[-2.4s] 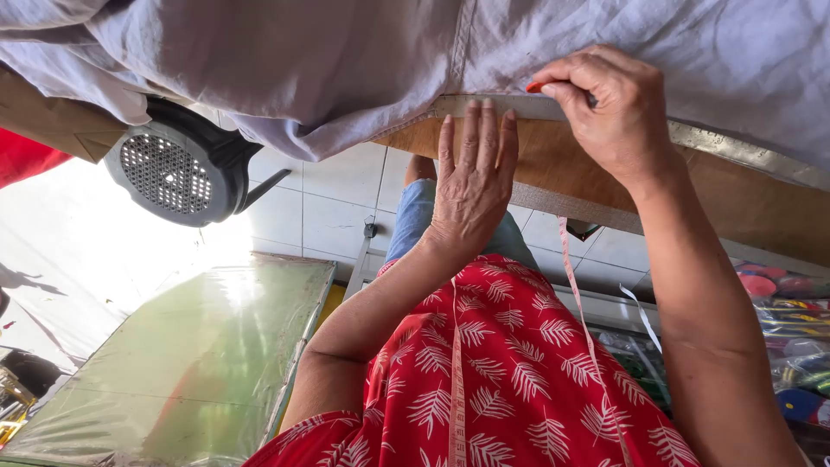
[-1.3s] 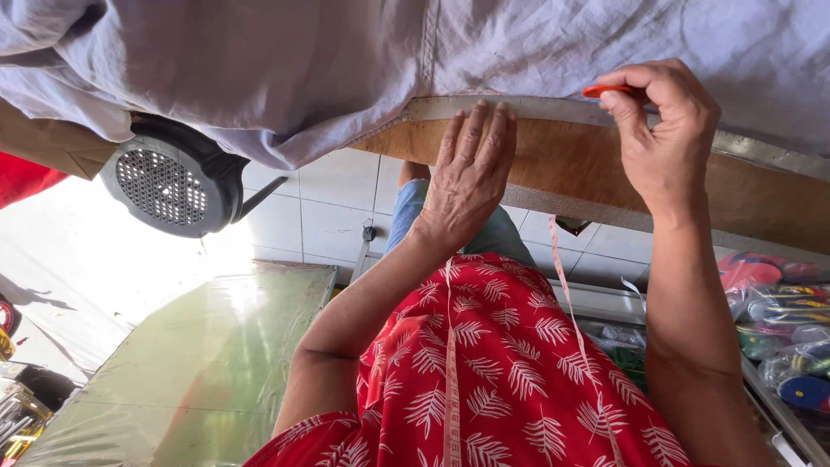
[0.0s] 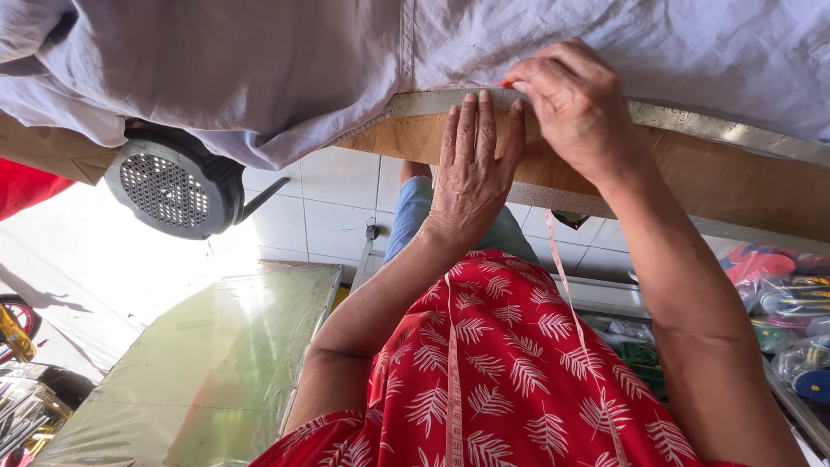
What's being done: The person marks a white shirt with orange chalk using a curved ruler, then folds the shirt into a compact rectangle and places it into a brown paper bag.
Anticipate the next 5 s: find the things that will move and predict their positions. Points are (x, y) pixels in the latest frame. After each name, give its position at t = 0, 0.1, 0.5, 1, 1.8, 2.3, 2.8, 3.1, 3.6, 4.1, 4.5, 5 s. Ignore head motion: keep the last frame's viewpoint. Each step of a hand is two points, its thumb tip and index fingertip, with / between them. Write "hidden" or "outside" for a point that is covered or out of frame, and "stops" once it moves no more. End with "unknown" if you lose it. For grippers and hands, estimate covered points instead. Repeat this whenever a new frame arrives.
orange tailor's chalk: (508, 83) (534, 84) (540, 84) (566, 87) (565, 87) (626, 90) (597, 88) (644, 86) outside outside outside outside
curved metal ruler: (645, 114) (645, 114) (645, 114) (645, 114) (645, 114) (645, 114) (645, 114) (645, 114) (681, 123) (646, 130) (642, 131) (639, 134)
left hand: (498, 144)/(518, 108) (497, 142)/(519, 109) (498, 137)/(537, 107) (502, 135)/(538, 106) (529, 139)/(557, 107) (530, 141)/(559, 106) (524, 140)/(583, 105) (533, 134)/(585, 105) (560, 115)/(587, 103) (555, 118)/(578, 113) (555, 126)/(577, 117) (553, 128)/(574, 117)
right hand: (520, 81)/(510, 76) (546, 83)/(539, 77) (550, 74)/(543, 76) (579, 77)/(570, 81) (574, 80)/(572, 80) (643, 79)/(631, 83) (612, 84)/(602, 81) (658, 79)/(646, 77) outside outside outside outside

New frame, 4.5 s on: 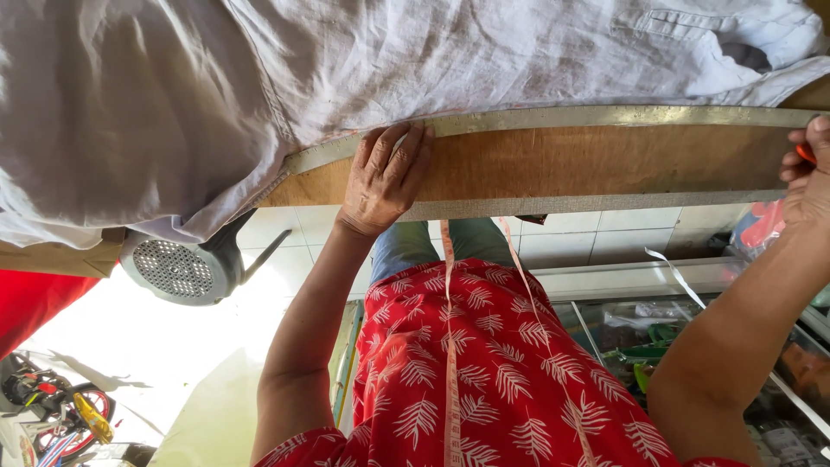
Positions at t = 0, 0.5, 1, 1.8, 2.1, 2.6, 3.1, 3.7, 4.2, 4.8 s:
orange tailor's chalk: (805, 153) (801, 162) (813, 159) (802, 154) (799, 153) (589, 122) (518, 100) (480, 104) (518, 91) (442, 107)
curved metal ruler: (555, 117) (554, 120) (555, 120) (551, 117) (551, 116) (546, 111) (531, 111) stops
left hand: (416, 143)/(430, 131) (416, 145)/(431, 131) (418, 143)/(432, 133) (422, 142)/(432, 124) (461, 152)/(471, 128) (473, 153)/(471, 124) (443, 155)/(470, 123) (450, 155)/(470, 123) (447, 154)/(469, 124) (455, 156)/(470, 125)
right hand: (813, 119)/(809, 124) (804, 128)/(807, 138) (820, 129)/(815, 134) (809, 118)/(798, 133) (807, 122)/(800, 129) (599, 108)/(595, 120) (529, 89)/(523, 93) (490, 95)/(485, 97) (527, 83)/(517, 87) (455, 97)/(445, 101)

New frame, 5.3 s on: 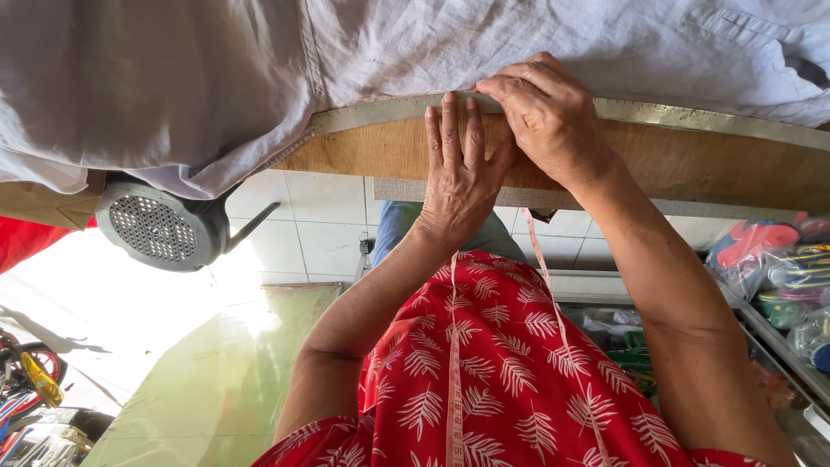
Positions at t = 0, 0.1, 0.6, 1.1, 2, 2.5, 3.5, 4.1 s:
orange tailor's chalk: (476, 90) (476, 90) (513, 91) (580, 86) (750, 164) hidden hidden hidden
curved metal ruler: (581, 106) (582, 108) (582, 108) (590, 107) (619, 107) (649, 108) (507, 106) (510, 106)
left hand: (496, 145)/(513, 119) (500, 144)/(512, 117) (492, 140)/(518, 111) (482, 137)/(523, 109) (502, 114)/(540, 100) (520, 104)/(544, 93) (393, 101)/(408, 97) (581, 122)/(613, 119)
right hand: (499, 78)/(481, 85) (495, 81)/(484, 84) (532, 83)/(521, 83) (589, 77)/(583, 79) (772, 143)/(774, 151) outside (707, 127)/(722, 116) (709, 135)/(735, 121)

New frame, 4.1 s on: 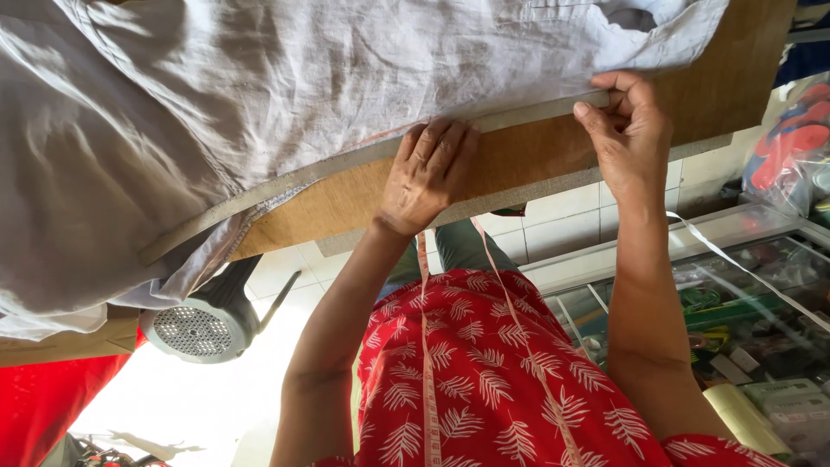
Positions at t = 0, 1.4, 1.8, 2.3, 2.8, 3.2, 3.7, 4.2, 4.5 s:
curved metal ruler: (376, 152) (404, 150) (404, 150) (396, 153) (384, 158) (393, 142) stops
left hand: (450, 139)/(471, 129) (617, 12)/(632, 16) (582, 46)/(618, 25) (522, 145)/(547, 121) (505, 143)/(521, 141) (493, 123)/(522, 114) (503, 117)/(525, 105) (503, 117)/(521, 105) (519, 123)/(527, 107)
right hand: (580, 105)/(598, 84) (616, 112)/(604, 92) (619, 110)/(601, 91) (604, 112)/(586, 92) (647, 115)/(607, 86) (643, 123)/(611, 116) (637, 114)/(613, 124) (642, 97)/(633, 95) (617, 121)/(604, 102)

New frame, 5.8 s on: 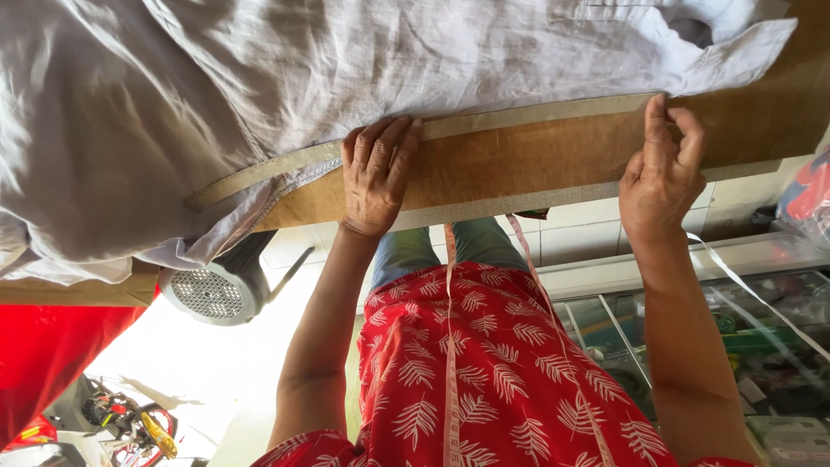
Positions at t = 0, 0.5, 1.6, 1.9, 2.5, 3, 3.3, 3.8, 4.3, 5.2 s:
orange tailor's chalk: hidden hidden hidden (682, 131) (483, 105) (476, 107) (523, 99) (503, 105) (592, 88) (634, 84)
curved metal ruler: (423, 128) (418, 128) (408, 130) stops
left hand: (403, 140)/(417, 120) (402, 146)/(415, 120) (563, 174)/(546, 123) (569, 177)/(548, 120) (572, 174)/(534, 121) (570, 174)/(545, 125) (570, 171)/(545, 121) (570, 172)/(538, 127) (578, 174)/(557, 113) (579, 179)/(573, 111)
right hand: (667, 137)/(660, 99) (670, 146)/(657, 99) (669, 130)/(661, 101) (668, 137)/(677, 106) (494, 98)/(485, 102) (494, 92)/(482, 100) (539, 92)/(524, 94) (522, 88)/(504, 97) (604, 78)/(589, 82) (661, 74)/(632, 79)

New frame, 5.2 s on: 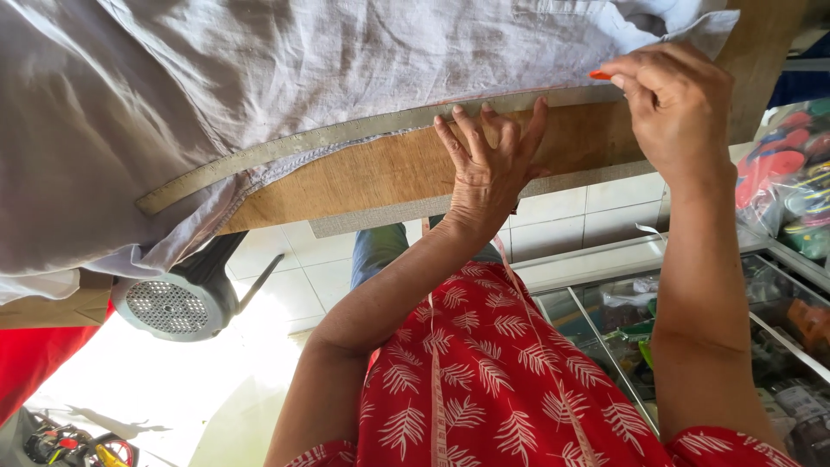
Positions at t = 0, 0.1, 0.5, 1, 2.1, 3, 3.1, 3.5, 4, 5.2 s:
orange tailor's chalk: (600, 75) (588, 86) (567, 83) (615, 80) (655, 151) (633, 144) (630, 143) (620, 140) hidden hidden
curved metal ruler: (381, 123) (382, 123) (385, 123) (381, 122) (380, 129) (369, 137) (366, 141) (365, 147) (311, 182) outside
left hand: (551, 171)/(545, 102) (553, 172)/(551, 102) (556, 174)/(563, 99) (558, 172)/(568, 98) (480, 124)/(504, 108) (455, 138)/(480, 126) (456, 140)/(480, 131) (458, 156)/(479, 143) (491, 199)/(477, 203) (47, 282)/outside
right hand: (625, 65)/(599, 71) (616, 73)/(591, 77) (603, 74)/(572, 79) (662, 78)/(616, 74) (676, 135)/(669, 143) (623, 79)/(629, 97) (623, 81)/(628, 97) (624, 102)/(629, 107) (553, 210)/(559, 195) (285, 100)/(276, 55)

